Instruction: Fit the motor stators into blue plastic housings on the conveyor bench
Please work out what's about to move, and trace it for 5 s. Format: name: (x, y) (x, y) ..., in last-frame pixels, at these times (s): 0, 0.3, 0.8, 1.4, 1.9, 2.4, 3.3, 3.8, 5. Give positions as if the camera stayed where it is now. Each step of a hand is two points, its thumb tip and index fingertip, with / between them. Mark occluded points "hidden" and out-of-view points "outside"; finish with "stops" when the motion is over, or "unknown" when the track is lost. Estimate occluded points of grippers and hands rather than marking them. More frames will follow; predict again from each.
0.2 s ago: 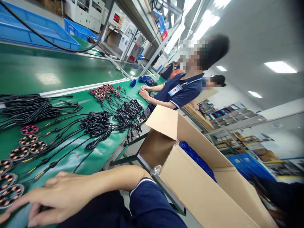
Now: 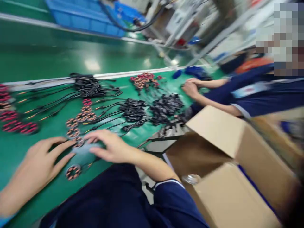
copper-wound stator with black cable: (78, 142) (74, 148) (73, 153) (85, 168) stops
copper-wound stator with black cable: (73, 133) (73, 133) (73, 133) (74, 134) (70, 143) (72, 147) (78, 158) stops
copper-wound stator with black cable: (72, 124) (72, 124) (72, 124) (72, 124) (72, 124) (72, 124) (72, 138) (76, 140) (77, 145)
copper-wound stator with black cable: (82, 118) (82, 118) (82, 118) (82, 118) (82, 118) (82, 118) (82, 118) (82, 118) (73, 133)
right hand: (86, 154)/(80, 143) (86, 150)/(78, 138) (89, 146)/(79, 138) (94, 140)/(85, 133) (86, 144)/(75, 132) (92, 142)/(80, 131) (86, 136)/(80, 129) (89, 135)/(89, 137) (97, 126)/(98, 126)

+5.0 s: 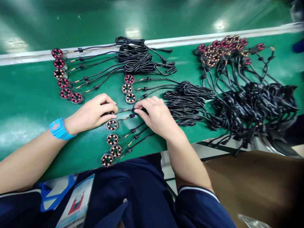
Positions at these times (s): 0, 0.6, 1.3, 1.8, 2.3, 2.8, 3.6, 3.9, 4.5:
copper-wound stator with black cable: (112, 112) (115, 119) stops
copper-wound stator with black cable: (131, 98) (132, 97) (125, 106) (124, 106) (123, 105) (123, 105) (124, 115) stops
copper-wound stator with black cable: (127, 89) (127, 89) (127, 89) (127, 89) (127, 89) (127, 89) (123, 94) (126, 99) (126, 99)
red-wound stator with black cable: (129, 79) (129, 79) (129, 79) (129, 79) (129, 79) (129, 79) (129, 79) (129, 79) (129, 89)
left hand: (116, 117)/(116, 113) (125, 106)/(129, 99) (128, 110)/(128, 107) (128, 112)/(130, 105) (128, 112)/(129, 101) (129, 113)/(128, 97) (127, 101)/(122, 99) (130, 96)/(129, 88) (128, 95)/(126, 93)
right hand: (136, 110)/(136, 110) (147, 101)/(144, 96) (146, 98)/(147, 107) (146, 98)/(145, 108) (135, 106)/(132, 105) (134, 114)/(134, 113) (144, 97)/(132, 87) (146, 95)/(139, 84) (144, 87)/(139, 78)

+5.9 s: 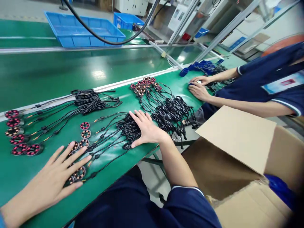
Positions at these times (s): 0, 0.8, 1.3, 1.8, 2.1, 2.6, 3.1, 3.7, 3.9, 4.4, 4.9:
red-wound stator with black cable: (85, 126) (116, 112) hidden hidden hidden hidden hidden hidden hidden hidden hidden
red-wound stator with black cable: (33, 150) (33, 150) hidden hidden hidden (39, 151) (51, 154) (88, 142) (88, 145) (91, 155) (92, 155)
red-wound stator with black cable: (19, 149) (19, 149) (19, 149) (19, 149) (19, 149) (19, 149) (19, 149) (19, 149) (19, 149) (19, 149) (84, 142)
copper-wound stator with black cable: (13, 132) (13, 132) hidden hidden hidden hidden (36, 125) (82, 118) stops
red-wound stator with black cable: (13, 123) (13, 123) hidden hidden hidden hidden (43, 117) (85, 111) stops
red-wound stator with black cable: (12, 115) (12, 115) (12, 115) (12, 115) (12, 115) (13, 116) (44, 110) (90, 99) stops
left hand: (81, 178)/(92, 158) (110, 142)/(115, 123) (143, 107)/(143, 95) (161, 90)/(159, 77) (152, 124)/(152, 101) (48, 143)/(23, 128) (60, 149)/(51, 131) (88, 149)/(87, 143) (89, 150)/(87, 148) (93, 159)/(88, 158) (85, 146)/(81, 144)
right hand: (131, 146)/(131, 113) (143, 140)/(154, 122) (161, 121)/(173, 111) (176, 105)/(187, 100) (151, 102)/(156, 89) (82, 108)/(77, 90) (114, 121)/(104, 107) (111, 137)/(106, 129) (102, 141)/(101, 140) (104, 147)/(104, 146) (102, 132)/(100, 131)

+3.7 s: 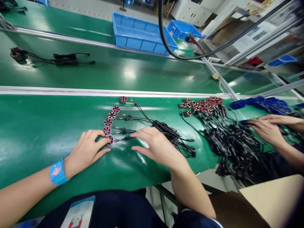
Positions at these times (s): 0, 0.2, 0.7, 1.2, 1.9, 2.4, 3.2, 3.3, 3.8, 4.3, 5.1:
red-wound stator with black cable: (110, 140) (109, 143) (109, 154) stops
red-wound stator with black cable: (107, 131) (107, 131) (107, 131) (106, 137) (106, 144) stops
red-wound stator with black cable: (108, 123) (108, 123) (108, 123) (108, 123) (107, 130) (103, 135) stops
copper-wound stator with black cable: (112, 115) (112, 115) (112, 115) (112, 115) (112, 115) (112, 115) (109, 124) stops
red-wound stator with black cable: (116, 110) (116, 110) (116, 110) (116, 110) (116, 110) (116, 110) (116, 110) (116, 110) (116, 114) (115, 118) (115, 118)
red-wound stator with black cable: (123, 99) (123, 99) (123, 99) (123, 99) (123, 99) (123, 99) (123, 99) (123, 99) (123, 99) (126, 99) (116, 114)
left hand: (109, 147)/(109, 140) (109, 149)/(108, 145) (110, 159)/(106, 157) (108, 143)/(104, 139) (105, 134)/(103, 131) (105, 135)/(99, 138) (112, 129)/(105, 127) (113, 128)/(108, 125) (116, 118)/(111, 116) (126, 103)/(127, 99) (120, 116)/(116, 114)
right hand: (135, 147)/(133, 136) (122, 145)/(122, 143) (124, 153)/(124, 151) (125, 137)/(124, 134) (131, 131)/(130, 132) (127, 137)/(128, 136) (129, 127)/(130, 127) (129, 128)/(129, 127) (137, 119)/(136, 121) (143, 116)/(145, 114) (149, 119)/(150, 121)

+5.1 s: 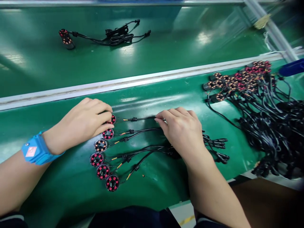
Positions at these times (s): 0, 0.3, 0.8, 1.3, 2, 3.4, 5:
red-wound stator with black cable: (113, 183) (113, 183) (115, 159) (197, 115) hidden hidden hidden
red-wound stator with black cable: (108, 134) (108, 134) (116, 127) hidden hidden hidden hidden
red-wound stator with black cable: (64, 34) (64, 34) (64, 34) (64, 34) (107, 23) (51, 130) (83, 132)
copper-wound stator with black cable: (67, 41) (67, 41) (67, 41) (67, 41) hidden (68, 137) (97, 140)
left hand: (115, 127)/(110, 121) (113, 135)/(109, 126) (117, 163)/(124, 138) (163, 103)/(169, 80) (108, 42)/(101, 32) (75, 143)/(79, 134) (91, 135)/(91, 122)
right hand: (158, 117)/(160, 120) (162, 127)/(163, 119) (186, 151)/(191, 127) (242, 151)/(294, 147) (194, 85)/(199, 76) (143, 71)/(137, 71) unknown

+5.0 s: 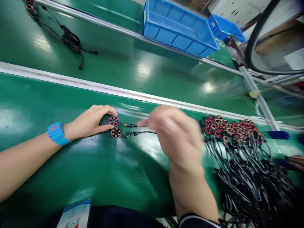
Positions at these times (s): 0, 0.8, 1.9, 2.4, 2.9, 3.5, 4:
copper-wound stator with black cable: (116, 132) (116, 132) (111, 134) (110, 134) (106, 128) hidden hidden
pair of stators with black cables: (31, 8) (31, 8) (31, 8) (31, 8) (31, 8) (31, 8) (86, 18)
left hand: (114, 126)/(115, 116) (110, 123)/(111, 112) (114, 136)/(112, 138) (114, 139)/(113, 132) (110, 130)/(106, 129) (118, 142)/(116, 136) (119, 138)/(120, 133)

